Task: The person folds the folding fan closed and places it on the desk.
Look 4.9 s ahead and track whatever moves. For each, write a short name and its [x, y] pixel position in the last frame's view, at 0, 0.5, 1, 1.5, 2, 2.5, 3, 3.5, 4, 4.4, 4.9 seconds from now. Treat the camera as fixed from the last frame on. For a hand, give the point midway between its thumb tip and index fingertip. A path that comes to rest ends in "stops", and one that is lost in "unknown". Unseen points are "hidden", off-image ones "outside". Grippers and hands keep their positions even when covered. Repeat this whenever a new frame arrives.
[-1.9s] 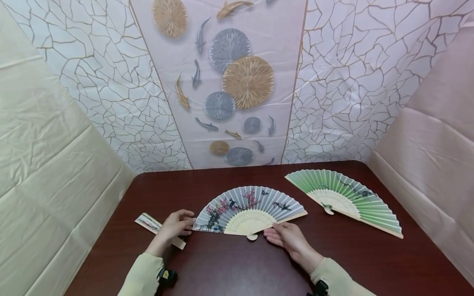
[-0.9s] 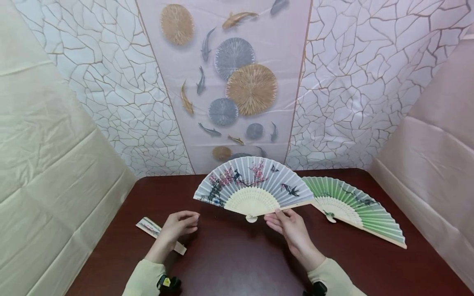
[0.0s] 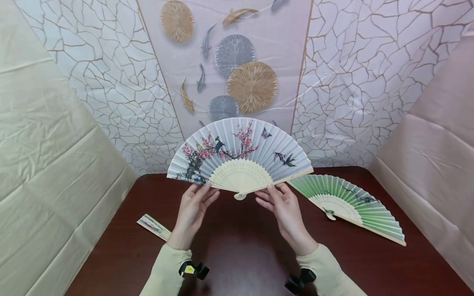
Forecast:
gray folding fan with pink blossoms: [240, 157] [241, 153] [243, 155] [243, 158] [243, 161] [243, 165] [244, 168] [244, 172] [244, 176] [243, 178] [243, 181]
left hand: [214, 182] [218, 178] [220, 178] [222, 177] [224, 177] [228, 178] [231, 181] [233, 182] [235, 184] [236, 187] [238, 189]
right hand: [271, 183] [271, 178] [270, 178] [270, 178] [268, 180] [267, 182] [266, 185] [265, 187] [263, 189] [261, 192] [258, 195]

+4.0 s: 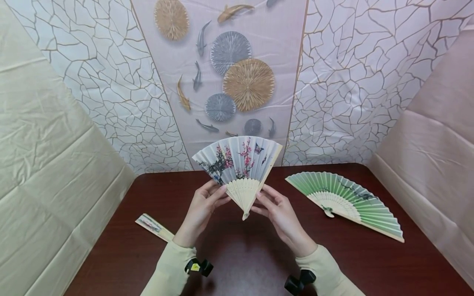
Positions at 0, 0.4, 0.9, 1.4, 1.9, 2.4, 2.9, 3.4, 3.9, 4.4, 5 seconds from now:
gray folding fan with pink blossoms: [241, 174] [240, 177] [240, 180] [239, 184] [240, 186] [239, 188] [238, 190] stops
left hand: [232, 183] [233, 186] [235, 188] [237, 190] [238, 192] [237, 193] [239, 195] stops
right hand: [260, 188] [258, 190] [255, 193] [253, 196] [251, 199] [249, 200] [247, 201] [247, 202] [247, 203] [246, 204] [244, 206]

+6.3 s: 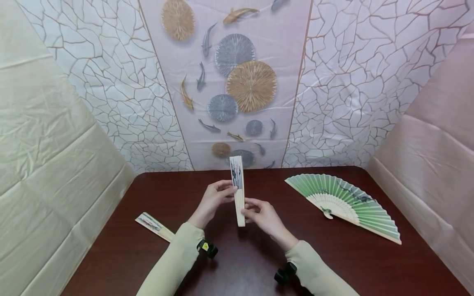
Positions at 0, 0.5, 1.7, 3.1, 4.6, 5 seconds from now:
gray folding fan with pink blossoms: [238, 190] [244, 189] [247, 192] [259, 201] stops
left hand: [240, 184] [245, 186] [246, 193] [281, 197] [298, 203] [303, 202]
right hand: [246, 203] [249, 200] [253, 201] [322, 221] [351, 211] [353, 206]

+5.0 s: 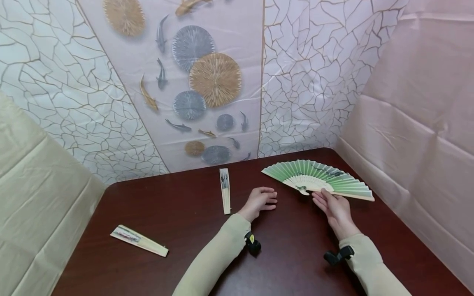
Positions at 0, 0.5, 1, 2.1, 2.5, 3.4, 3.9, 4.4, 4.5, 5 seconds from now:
green folding fan: [313, 178] [305, 169] [296, 158] [254, 129] [236, 124] [221, 126] [220, 129] [222, 131] [222, 130] [222, 134]
left hand: [280, 191] [284, 179] [276, 174] [233, 157] [216, 156] [197, 158] [196, 161] [199, 162] [201, 162] [204, 163]
right hand: [325, 187] [320, 184] [315, 178] [280, 153] [266, 150] [255, 150] [254, 152] stops

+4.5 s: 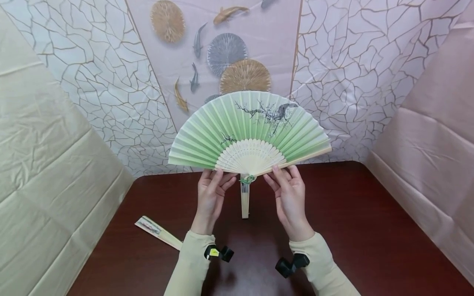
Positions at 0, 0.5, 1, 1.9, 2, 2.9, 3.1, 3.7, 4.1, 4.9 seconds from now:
green folding fan: [250, 135] [249, 139] [248, 141] [248, 143] [248, 144] [246, 148] [246, 150] [247, 152] [247, 153] [246, 159]
left hand: [226, 164] [229, 166] [229, 168] [230, 172] [230, 173] [231, 173] [231, 173] [233, 172] stops
right hand: [280, 162] [280, 162] [279, 164] [278, 165] [278, 164] [275, 167] [274, 168] [272, 168] [271, 170] [267, 172]

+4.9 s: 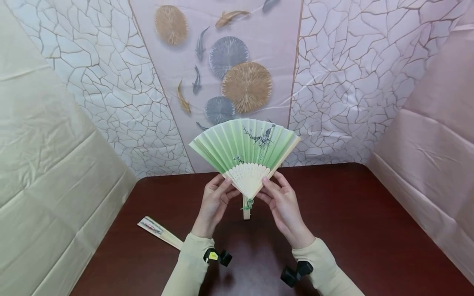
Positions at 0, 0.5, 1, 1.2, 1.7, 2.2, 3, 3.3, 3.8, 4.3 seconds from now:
green folding fan: [247, 160] [247, 161] [246, 165] [246, 165] [246, 166] [245, 168] [245, 170] stops
left hand: [237, 174] [238, 176] [239, 177] [238, 177] [240, 178] [242, 179] [242, 182] stops
right hand: [268, 173] [268, 175] [263, 178] [263, 177] [263, 178] [263, 179] [261, 180] [259, 181] [258, 183] [257, 184]

